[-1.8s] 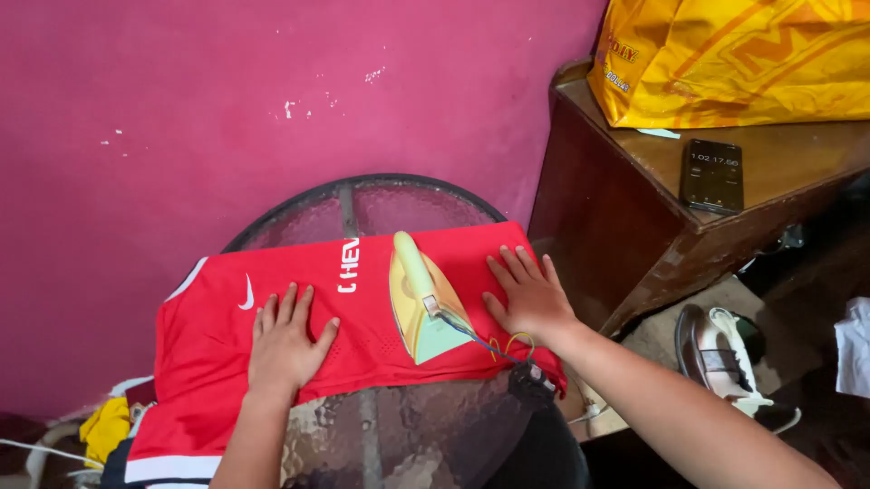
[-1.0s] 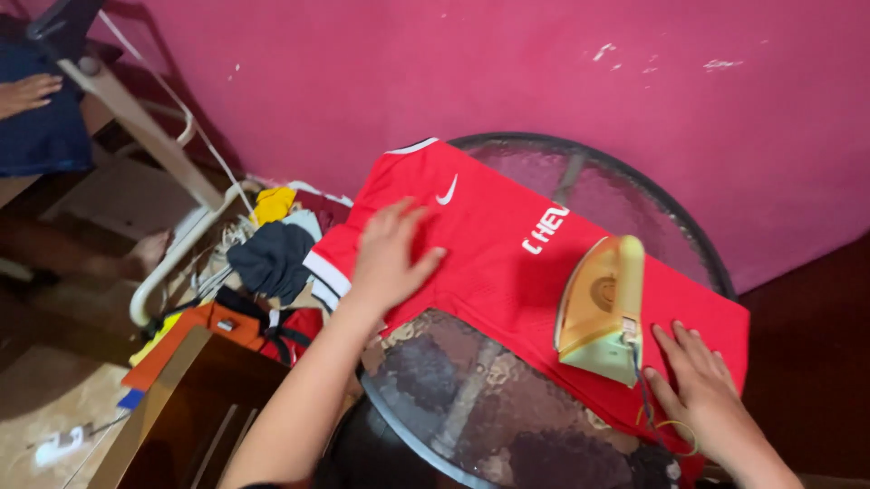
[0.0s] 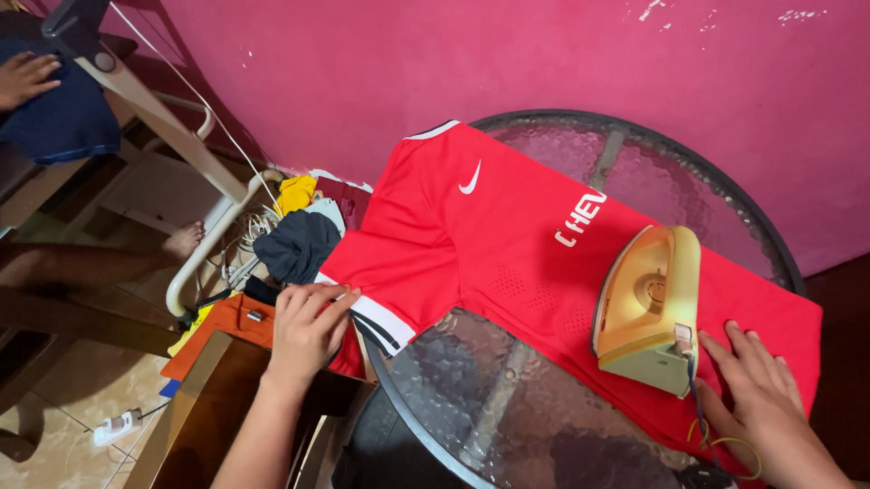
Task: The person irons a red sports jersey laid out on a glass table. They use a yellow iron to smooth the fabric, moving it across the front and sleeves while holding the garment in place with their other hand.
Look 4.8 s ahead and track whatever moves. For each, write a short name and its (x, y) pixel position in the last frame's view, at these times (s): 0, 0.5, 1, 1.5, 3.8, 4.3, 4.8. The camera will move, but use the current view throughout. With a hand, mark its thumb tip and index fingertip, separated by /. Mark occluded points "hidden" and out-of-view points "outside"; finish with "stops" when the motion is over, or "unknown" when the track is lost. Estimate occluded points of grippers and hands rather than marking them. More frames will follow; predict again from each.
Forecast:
left hand: (347, 304)/(356, 292) (354, 314)/(359, 304) (369, 362)/(373, 345) (351, 310)/(335, 280) unknown
right hand: (697, 384)/(701, 335) (701, 388)/(704, 336) (700, 387)/(702, 337) (695, 387)/(699, 337) (697, 361)/(705, 332) (691, 357)/(700, 330) (689, 355)/(695, 326)

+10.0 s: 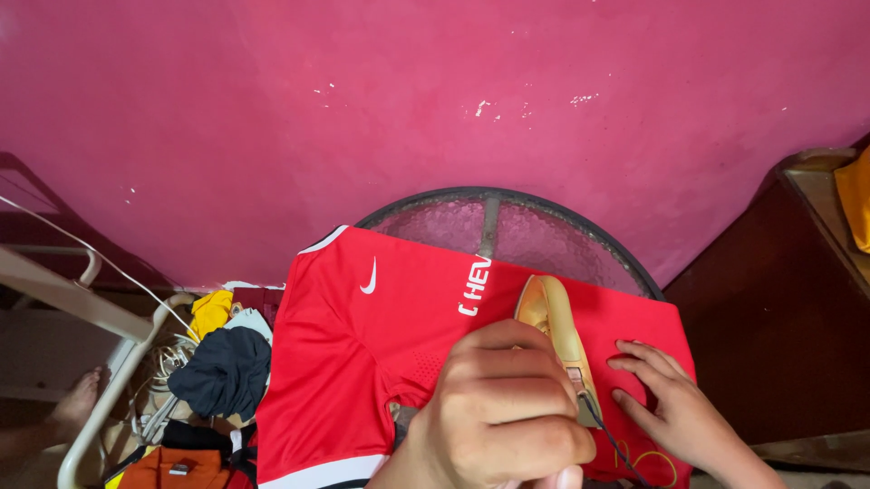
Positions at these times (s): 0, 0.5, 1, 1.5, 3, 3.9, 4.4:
left hand: (584, 454)/(580, 451) (567, 465)/(611, 446) (567, 453)/(610, 438) (567, 456)/(595, 444) (538, 452)/(575, 443) (485, 462)/(518, 463) outside
right hand: (617, 395)/(607, 366) (617, 396)/(607, 366) (617, 396)/(608, 366) (619, 395)/(608, 366) (868, 344)/outside (608, 393)/(600, 363) (607, 391)/(598, 362)

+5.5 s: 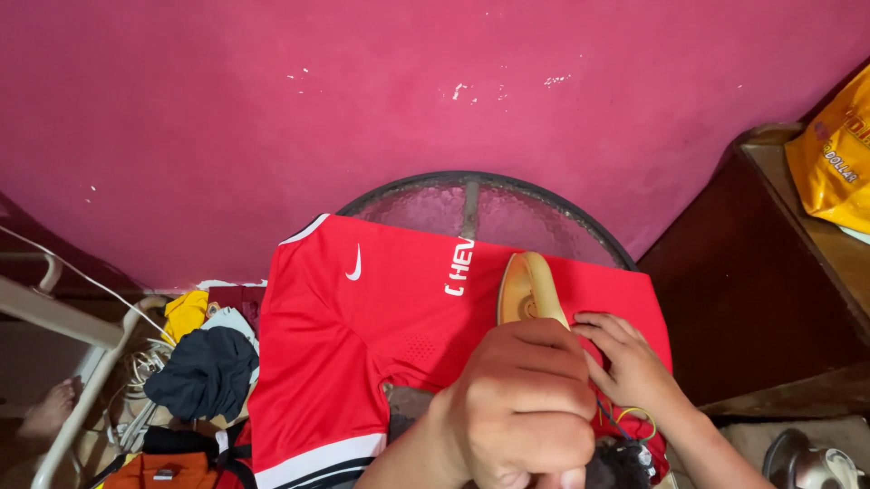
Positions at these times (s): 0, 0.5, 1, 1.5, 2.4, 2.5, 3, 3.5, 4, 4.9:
left hand: (581, 455)/(557, 449) (565, 442)/(541, 440) (519, 416)/(546, 433) (499, 411)/(559, 419) (498, 419)/(552, 419) (498, 420)/(553, 419) (543, 309)/(553, 330) (468, 238)/(484, 254) (479, 250)/(492, 259) (477, 252)/(492, 261)

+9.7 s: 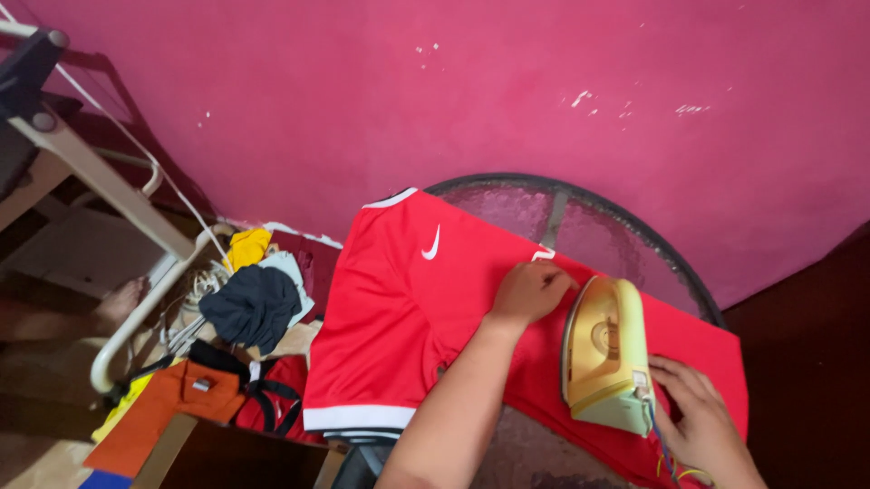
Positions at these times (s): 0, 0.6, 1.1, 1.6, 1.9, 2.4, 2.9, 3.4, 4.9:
left hand: (560, 278)/(576, 286) (560, 282)/(573, 288) (560, 282)/(572, 294) (559, 282)/(572, 295) (561, 283)/(572, 296) (561, 283)/(572, 296) (564, 283)/(567, 292) (559, 283)/(573, 289) (510, 239)/(530, 234)

